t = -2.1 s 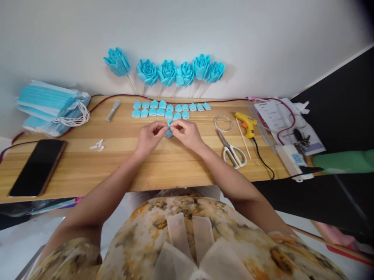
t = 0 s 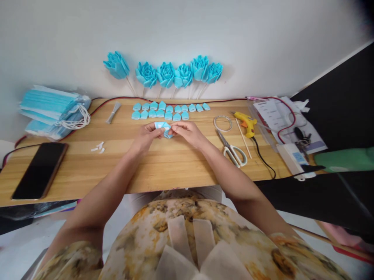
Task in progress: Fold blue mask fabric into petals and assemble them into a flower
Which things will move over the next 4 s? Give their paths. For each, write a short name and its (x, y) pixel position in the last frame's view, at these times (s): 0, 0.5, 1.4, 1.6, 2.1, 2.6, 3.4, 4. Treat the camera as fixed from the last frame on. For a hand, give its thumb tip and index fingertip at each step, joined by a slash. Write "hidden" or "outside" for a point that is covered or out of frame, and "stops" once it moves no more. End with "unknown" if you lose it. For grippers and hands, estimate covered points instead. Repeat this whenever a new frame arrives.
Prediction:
folded blue fabric petal: (165, 127) (167, 121) (169, 122) (168, 123) (168, 124) (169, 118) (164, 124) (162, 127)
white tape backing scrap: hidden hidden hidden hidden (165, 126) (137, 110) hidden hidden
left hand: (166, 129)/(162, 133) (157, 121)/(154, 121) (167, 130)/(167, 131) (166, 129)/(166, 132) (163, 127)/(164, 131) (134, 113)/(138, 117) unknown
right hand: (171, 127)/(168, 132) (173, 124)/(172, 127) (170, 129)/(169, 132) (171, 129)/(169, 132) (171, 128)/(171, 131) (177, 121)/(178, 125) (169, 126)/(172, 130) (169, 129)/(171, 132)

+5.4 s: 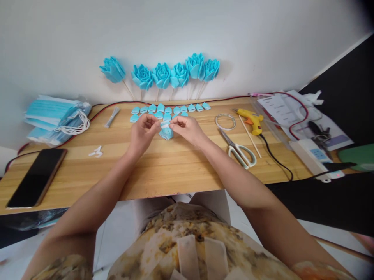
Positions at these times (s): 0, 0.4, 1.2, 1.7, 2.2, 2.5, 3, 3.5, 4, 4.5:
left hand: (161, 123)/(159, 126) (162, 127)/(164, 129) (163, 129)/(164, 131) (163, 130)/(164, 133) (161, 126)/(162, 126) (162, 125)/(161, 129) (164, 129)/(160, 132) (161, 126)/(158, 130) (163, 128)/(165, 129) (164, 129)/(165, 131)

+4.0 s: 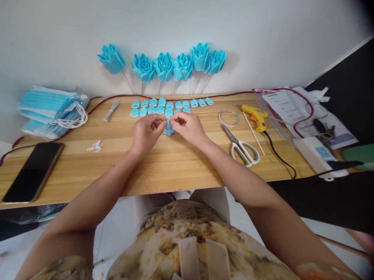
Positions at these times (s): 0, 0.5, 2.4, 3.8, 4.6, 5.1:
white tape backing scrap: hidden hidden (96, 144) (94, 161) stops
left hand: (165, 123)/(167, 124) (165, 124)/(166, 126) (96, 139)/(91, 145) (162, 113)/(162, 122) (163, 117)/(159, 119) (161, 115)/(154, 116)
right hand: (171, 122)/(171, 125) (171, 124)/(171, 127) (171, 121)/(170, 120) (176, 112)/(175, 114) (179, 116)/(177, 115) (173, 127)/(169, 115)

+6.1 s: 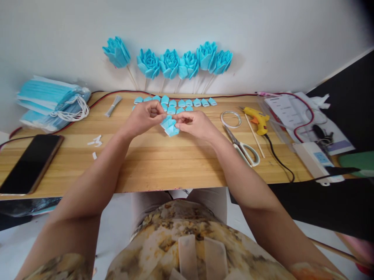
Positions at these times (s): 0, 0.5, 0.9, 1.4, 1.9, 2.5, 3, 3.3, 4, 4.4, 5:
folded blue fabric petal: (167, 122) (172, 111) (173, 109) (174, 110) (177, 110) (174, 111) (174, 113) (176, 115) (178, 117) stops
strip of joined blue petals: (172, 131) (176, 123) (177, 120) (177, 122) (180, 122) (176, 124) (178, 125) (179, 126) (180, 129) stops
left hand: (168, 117)/(162, 117) (165, 102)/(170, 115) (175, 118)/(169, 123) (177, 120)/(168, 124) (173, 119)/(171, 124) (176, 120)/(167, 124) (174, 122)/(168, 127) (176, 120)/(170, 125) (176, 120)/(171, 126) (175, 117)/(170, 123) (174, 114)/(172, 121)
right hand: (176, 126)/(172, 123) (180, 117)/(181, 118) (181, 115)/(182, 115) (177, 117)/(183, 120) (180, 119)/(181, 120) (178, 118)/(183, 123) (179, 115)/(185, 122) (177, 117)/(183, 121) (179, 114)/(180, 117) stops

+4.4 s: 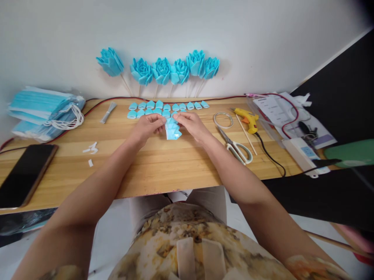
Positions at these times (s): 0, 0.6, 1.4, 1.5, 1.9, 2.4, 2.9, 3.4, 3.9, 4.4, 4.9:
folded blue fabric petal: (171, 123) (171, 122) (171, 124) (171, 123) (171, 120) (170, 120) (171, 124) (172, 124) (171, 119) (170, 117) (172, 115)
strip of joined blue petals: (174, 134) (175, 133) (172, 135) (173, 134) (172, 132) (171, 132) (172, 134) (173, 135) (174, 130) (171, 128) (174, 125)
left hand: (170, 120)/(165, 126) (168, 118)/(167, 124) (172, 119)/(167, 125) (171, 118)/(167, 123) (168, 116)/(165, 122) (168, 116)/(165, 123) (171, 118)/(167, 125) (171, 119)/(167, 124) (167, 113)/(167, 122) (169, 117)/(164, 123) (167, 115)/(166, 122)
right hand: (172, 117)/(174, 124) (173, 117)/(174, 121) (171, 118)/(176, 124) (172, 117)/(175, 124) (176, 110)/(175, 121) (174, 113)/(175, 123) (171, 118)/(175, 125) (172, 116)/(176, 124) (173, 115)/(179, 124) (171, 116)/(180, 125) (175, 113)/(184, 122)

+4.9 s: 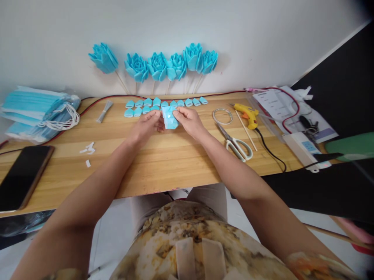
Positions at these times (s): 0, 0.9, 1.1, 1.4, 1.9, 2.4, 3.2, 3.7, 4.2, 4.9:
folded blue fabric petal: (169, 112) (168, 110) (168, 108) (169, 107) (161, 103) (162, 103) (169, 108) (166, 112) (157, 140) (157, 140)
strip of joined blue petals: (171, 123) (169, 121) (169, 121) (170, 118) (166, 114) (166, 114) (170, 120) (172, 122) (167, 139) (167, 139)
left hand: (164, 112)/(164, 120) (169, 119)/(163, 124) (167, 118)/(163, 122) (166, 114)/(164, 123) (162, 114)/(159, 118) (162, 114)/(159, 119) (169, 120)/(164, 123) (153, 105)/(156, 116) (142, 101)/(147, 111) (153, 108)/(154, 121)
right hand: (172, 110)/(182, 119) (168, 117)/(171, 120) (170, 115)/(172, 120) (172, 113)/(178, 120) (173, 106)/(170, 117) (168, 121)/(171, 124) (171, 115)/(177, 120) (171, 117)/(172, 114) (166, 121)/(163, 124) (187, 112)/(184, 112)

